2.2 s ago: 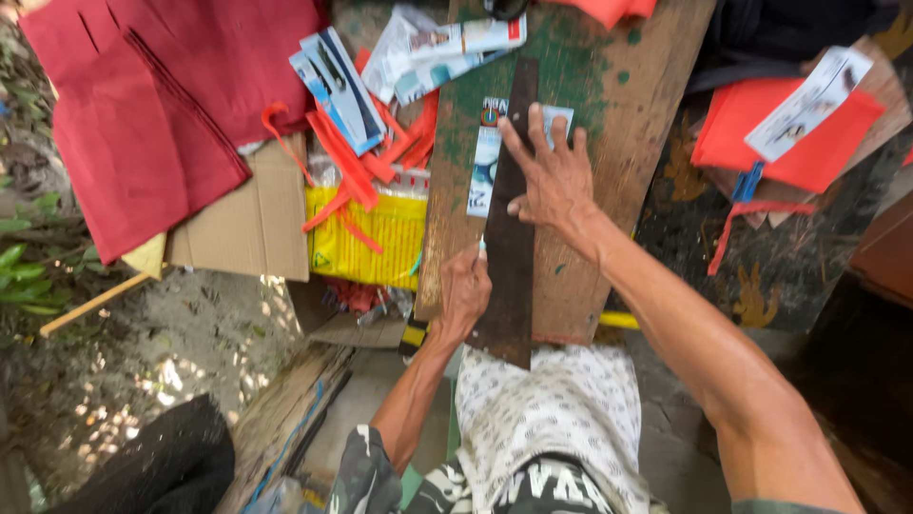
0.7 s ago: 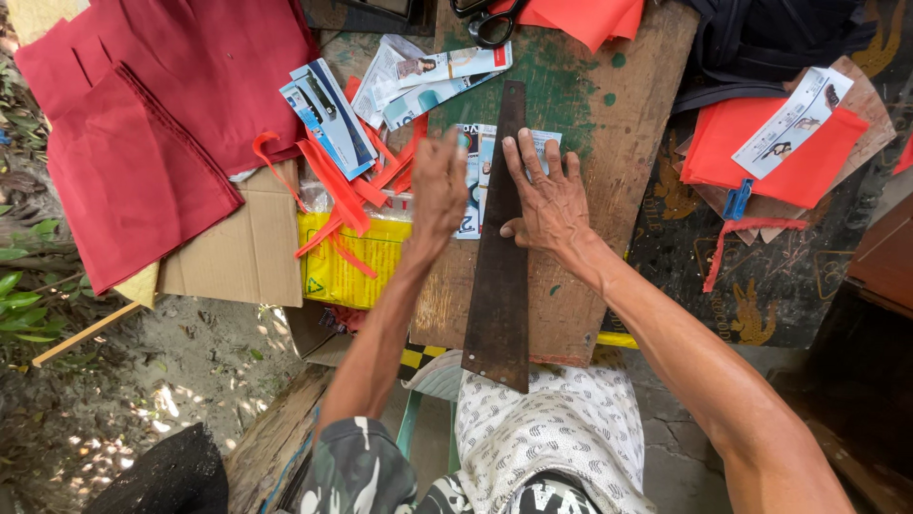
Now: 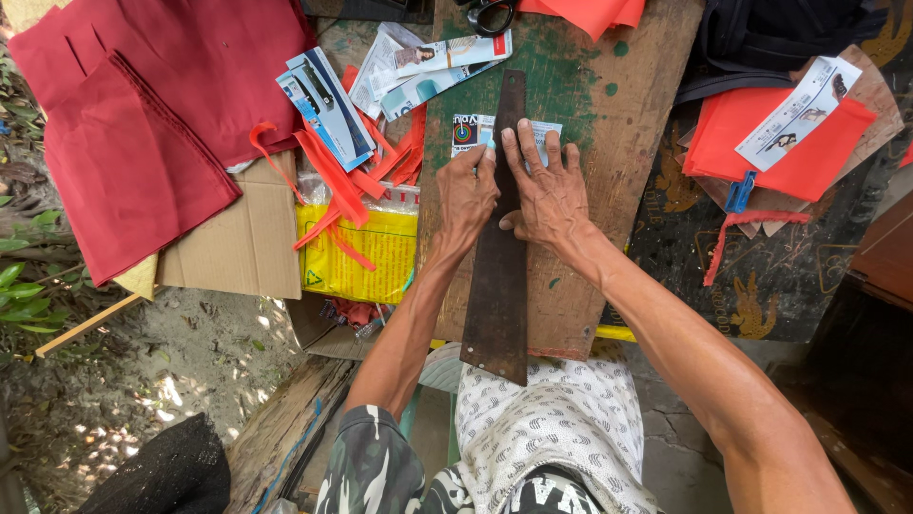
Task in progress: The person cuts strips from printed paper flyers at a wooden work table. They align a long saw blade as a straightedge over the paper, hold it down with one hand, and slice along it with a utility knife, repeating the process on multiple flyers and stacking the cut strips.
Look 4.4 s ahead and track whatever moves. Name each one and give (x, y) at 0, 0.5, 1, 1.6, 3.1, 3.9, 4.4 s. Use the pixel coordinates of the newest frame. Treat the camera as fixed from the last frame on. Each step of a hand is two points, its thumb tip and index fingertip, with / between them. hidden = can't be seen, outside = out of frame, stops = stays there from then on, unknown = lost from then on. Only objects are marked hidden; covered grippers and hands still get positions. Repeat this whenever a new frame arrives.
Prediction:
dark tapered saw blade: (502, 250) (502, 250) (502, 250) (502, 250) (506, 234) (528, 248) (527, 240)
light blue utility knife: (489, 147) (489, 172) (476, 258) (483, 119) (451, 346) (468, 347) (470, 346)
paper strip with round logo and large 2: (464, 137) (464, 137) (464, 137) (466, 192) (440, 87) stops
pale blue printed flyer: (545, 137) (545, 137) (545, 137) (545, 137) (541, 171) (555, 146) (556, 134)
left hand: (490, 149)/(492, 160) (486, 178)/(486, 186) (476, 266)/(476, 271) (483, 146)/(478, 114) (471, 338)/(462, 338) (491, 340)/(485, 339) (490, 338)/(486, 337)
right hand: (511, 232)/(509, 134) (508, 228)/(512, 129) (510, 226)/(513, 126) (510, 226)/(512, 125) (553, 186)/(550, 151) (561, 180)/(559, 126) (567, 169)/(549, 135)

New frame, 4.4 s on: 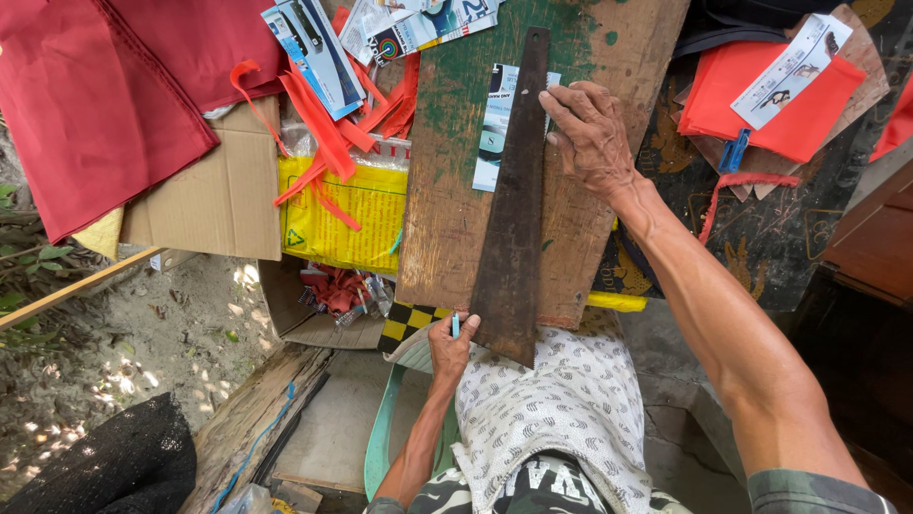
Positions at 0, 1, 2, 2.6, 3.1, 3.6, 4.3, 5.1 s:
light blue utility knife: (455, 326) (457, 326) (454, 330) (497, 132) (501, 114) (506, 115) (496, 176) (504, 118)
left hand: (476, 317)/(471, 317) (478, 318)/(473, 322) (470, 322)/(470, 331) (503, 137)/(502, 122) (502, 116)/(501, 103) (509, 116)/(507, 124) (494, 181)/(496, 180) (503, 122)/(502, 114)
right hand: (559, 138)/(542, 99) (527, 155)/(543, 99) (520, 183)/(543, 102) (523, 185)/(525, 99) (509, 203)/(518, 107) (511, 207)/(516, 108) (513, 202)/(507, 109) (512, 207)/(525, 103)

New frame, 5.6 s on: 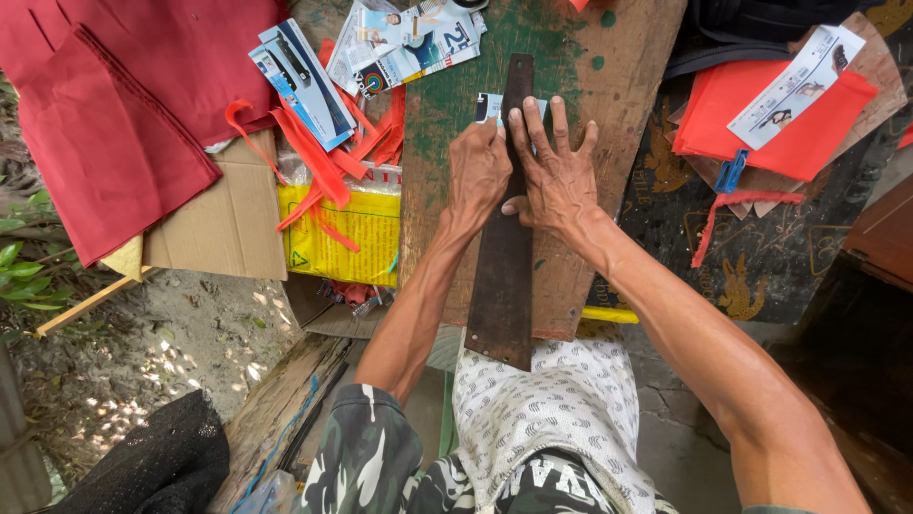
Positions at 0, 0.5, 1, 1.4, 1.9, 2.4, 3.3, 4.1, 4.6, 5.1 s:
light blue utility knife: (499, 126) (499, 138) (491, 213) (483, 245) (490, 93) (447, 83) (496, 121) (495, 154) (483, 239) (486, 97)
narrow blue paper strip with dark pictures: (486, 110) (486, 110) (486, 110) (486, 110) (481, 168) (463, 143) (462, 127) stops
left hand: (498, 127)/(498, 134) (499, 141)/(500, 149) (489, 204)/(491, 209) (480, 253)/(482, 254) (491, 113)/(487, 80) (467, 85)/(441, 49) (497, 124)/(499, 123) (495, 152)/(496, 154) (482, 239)/(485, 239) (493, 111)/(487, 74)

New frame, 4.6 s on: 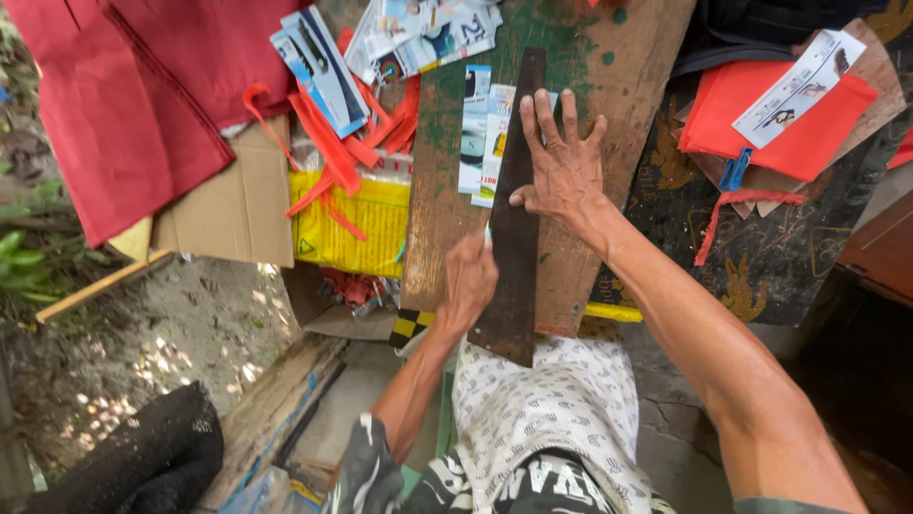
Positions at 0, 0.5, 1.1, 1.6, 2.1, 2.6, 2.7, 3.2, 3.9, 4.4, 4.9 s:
dark tapered saw blade: (514, 231) (514, 231) (514, 231) (514, 231) (514, 231) (514, 231) (514, 231) (514, 231) (514, 231) (524, 241) (539, 231)
light blue utility knife: (488, 236) (496, 95) (480, 80) (483, 109) (425, 87) (413, 169) (414, 164) (433, 100) (444, 329) (465, 333) (463, 325)
narrow blue paper strip with dark pictures: (472, 130) (472, 130) (472, 130) (472, 130) (473, 118) (461, 133) (462, 131) (479, 69) (447, 28) stops
white paper strip with yellow picture and red text: (494, 147) (494, 147) (488, 151) (494, 160) (457, 135) (443, 143) (444, 144) (464, 78) (434, 22) stops
pale blue printed flyer: (553, 103) (553, 103) (553, 103) (553, 103) (553, 103) (553, 103) (553, 103) (553, 103) (553, 103) (561, 108) (588, 109)
left hand: (487, 235)/(489, 235) (502, 108)/(499, 72) (498, 101)/(497, 68) (501, 119)/(491, 109) (455, 95)/(437, 80) (435, 157)/(429, 145) (437, 152)/(430, 140) (466, 105)/(461, 90) (458, 313)/(453, 312) (485, 329)/(482, 328) (484, 322)/(485, 320)
right hand: (514, 207)/(529, 101) (518, 204)/(531, 99) (516, 205)/(530, 99) (515, 205)/(529, 98) (520, 205)/(533, 102) (475, 123)/(477, 86) (480, 125)/(481, 97) (478, 73)/(502, 33) (533, 196)/(531, 135) (532, 185)/(543, 118) (591, 145)/(583, 117)

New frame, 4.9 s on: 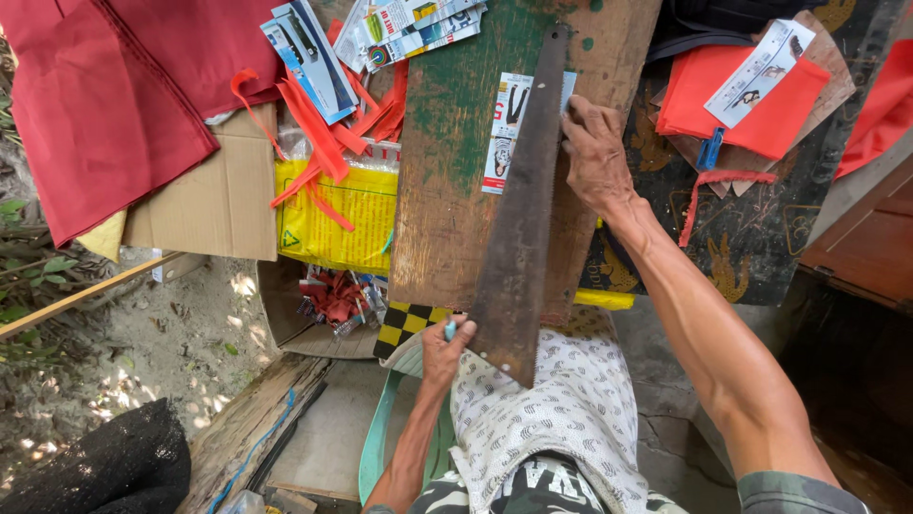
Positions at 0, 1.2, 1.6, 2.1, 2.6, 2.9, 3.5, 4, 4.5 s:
dark tapered saw blade: (524, 228) (421, 182) stops
light blue utility knife: (449, 330) (415, 245) (421, 238) stops
pale blue printed flyer: (566, 100) (538, 155) (540, 153) (544, 161) (531, 168) (518, 149) (512, 143) stops
left hand: (471, 325)/(472, 324) (464, 219)/(434, 186) (530, 160)/(522, 128) (528, 202)/(520, 182) (511, 207)/(511, 197) (507, 195)/(505, 187) (502, 189)/(495, 181) (502, 189)/(495, 181) (501, 202)/(503, 200)
right hand: (569, 144)/(560, 116) (547, 141)/(557, 97) (541, 138)/(545, 111) (554, 118)/(560, 98) (540, 122)/(544, 106) (528, 103)/(529, 92) (521, 93)/(527, 76) (521, 96)/(528, 90) (517, 163)/(522, 108)

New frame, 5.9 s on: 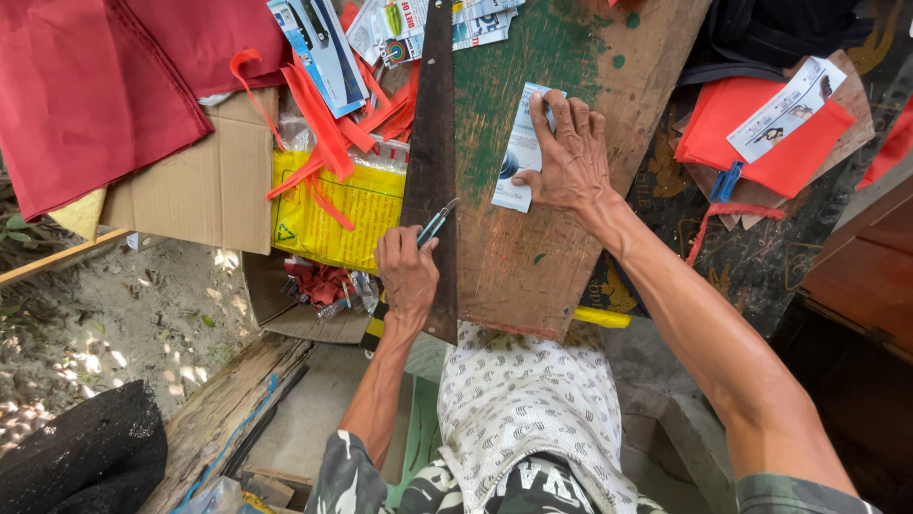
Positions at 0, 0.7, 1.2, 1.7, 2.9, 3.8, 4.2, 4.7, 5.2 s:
dark tapered saw blade: (429, 183) (429, 183) (424, 187) (441, 275) (526, 239) (536, 225) stops
light blue utility knife: (431, 228) (392, 268) (388, 302) (368, 348) (464, 303) (479, 298) stops
left hand: (432, 240)/(418, 228) (414, 276)/(383, 282) (409, 302)/(379, 291) (392, 341)/(393, 325) (484, 295)/(483, 298) (495, 291)/(489, 308) stops
right hand: (517, 189)/(540, 96) (515, 180)/(536, 104) (517, 172)/(534, 94) (523, 166)/(531, 102) (506, 141)/(537, 95) (560, 144)/(533, 102) (541, 160)/(529, 106) (533, 172)/(526, 108) (530, 176)/(526, 109)

